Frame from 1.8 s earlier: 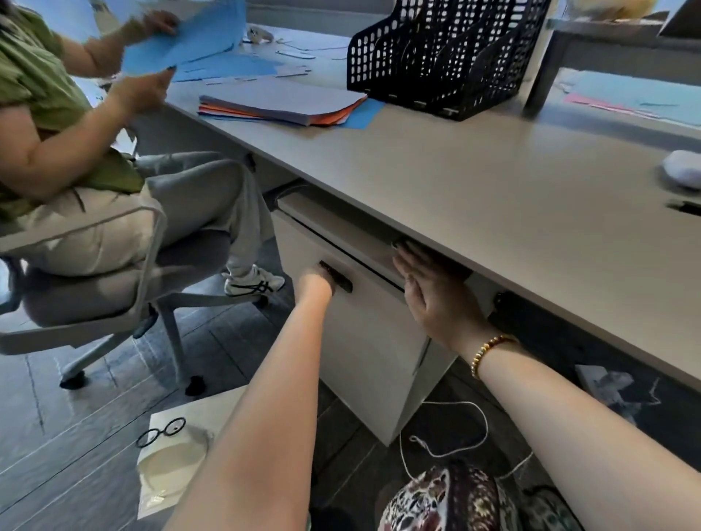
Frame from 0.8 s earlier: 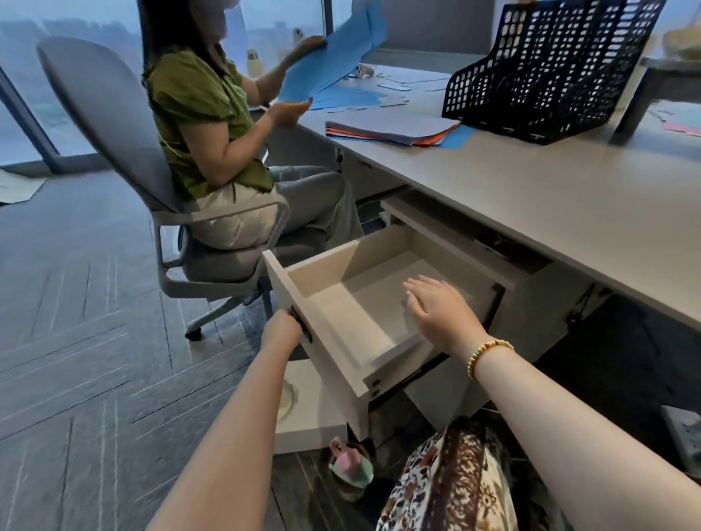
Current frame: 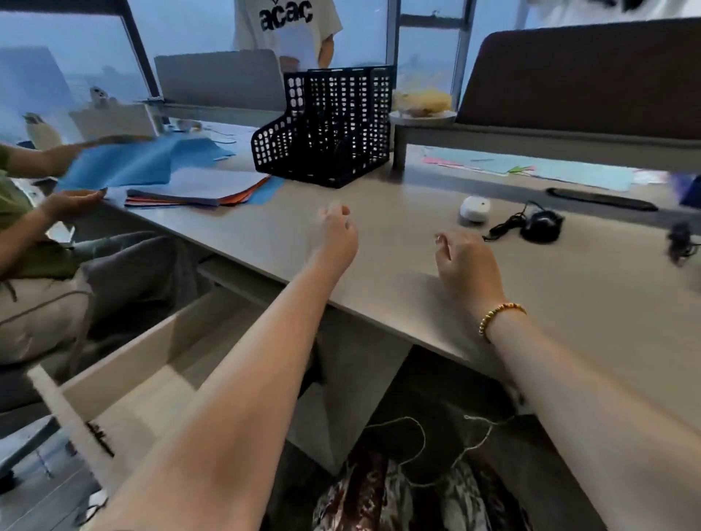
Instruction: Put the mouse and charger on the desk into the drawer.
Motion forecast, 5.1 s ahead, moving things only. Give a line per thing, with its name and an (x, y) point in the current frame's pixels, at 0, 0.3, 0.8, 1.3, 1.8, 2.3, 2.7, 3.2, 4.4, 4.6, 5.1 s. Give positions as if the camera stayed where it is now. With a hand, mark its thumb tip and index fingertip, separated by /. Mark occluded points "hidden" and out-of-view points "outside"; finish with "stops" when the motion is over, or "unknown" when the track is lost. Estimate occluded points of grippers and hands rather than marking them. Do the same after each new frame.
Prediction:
pale pink wireless mouse: (474, 209) (474, 209) (479, 204) (475, 218) (478, 219) (432, 218) (277, 214) (116, 314) hidden hidden hidden
black wired mouse: (542, 226) (544, 220) (547, 213) (553, 222) (552, 222) (517, 205) (353, 191) (148, 268) (184, 362) (183, 363) (163, 382)
left hand: (343, 221)/(343, 212) (430, 205)/(427, 201) (492, 204)/(477, 197) (469, 199)/(463, 209) (488, 222)/(473, 206) (445, 224)/(419, 213) (283, 220)/(276, 218) (136, 318)/(87, 300) (178, 402)/(134, 390) (169, 415)/(131, 391) (156, 419)/(146, 413)
right hand: (443, 240)/(438, 240) (529, 206)/(522, 210) (525, 218)/(554, 203) (535, 232)/(559, 212) (535, 231)/(572, 212) (494, 216)/(523, 199) (340, 206)/(364, 177) (169, 276)/(197, 234) (195, 372)/(213, 343) (198, 371)/(214, 344) (184, 396)/(191, 362)

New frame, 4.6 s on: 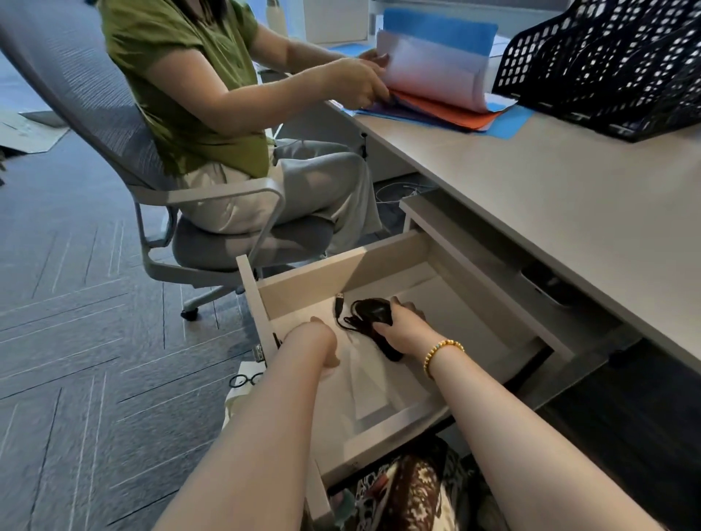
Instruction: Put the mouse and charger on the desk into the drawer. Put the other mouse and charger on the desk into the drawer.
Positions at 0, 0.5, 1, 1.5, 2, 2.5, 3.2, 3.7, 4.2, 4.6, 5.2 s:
black wired mouse: (373, 314) (348, 326) (352, 333) stops
left hand: (337, 357)/(306, 312) (325, 356)/(314, 341) (332, 323)/(326, 315) outside/(698, 181) unknown
right hand: (375, 322)/(393, 297) (354, 342)/(366, 307) (397, 312)/(382, 285) outside unknown

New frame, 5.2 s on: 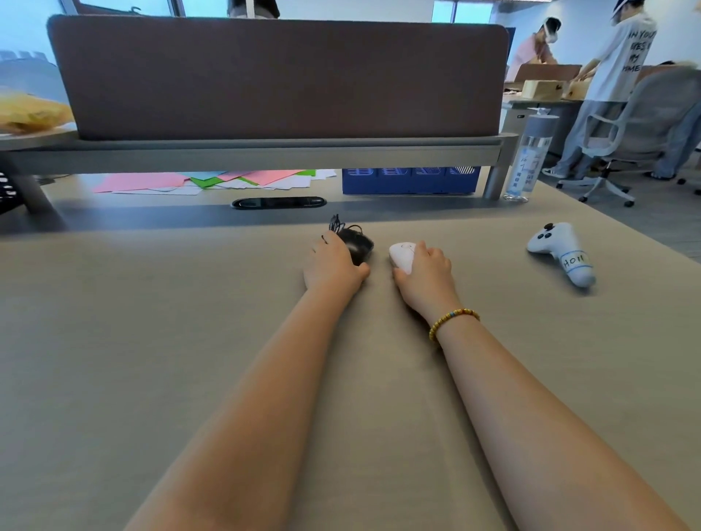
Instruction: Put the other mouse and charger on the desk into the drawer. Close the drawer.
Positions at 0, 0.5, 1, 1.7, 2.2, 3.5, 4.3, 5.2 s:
black wired mouse: (353, 246) (130, 249) hidden outside outside outside hidden hidden
white wireless mouse: (405, 257) (275, 259) outside outside outside outside outside outside
left hand: (362, 262)/(329, 242) (189, 258)/(142, 253) unknown
right hand: (394, 264)/(421, 241) (266, 274)/(293, 250) outside outside outside outside outside outside

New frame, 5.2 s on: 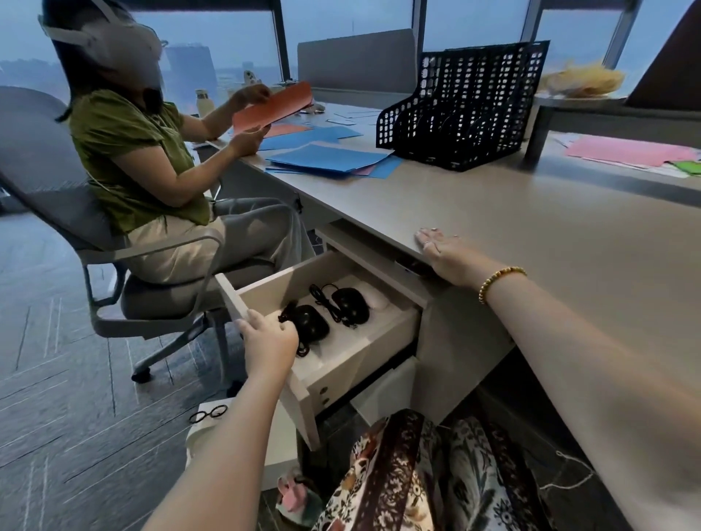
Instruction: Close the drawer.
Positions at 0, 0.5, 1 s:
light wooden drawer: (318, 334) (356, 302) (367, 294)
left hand: (276, 325)/(247, 312) (381, 309)/(354, 291) (401, 320)/(391, 289)

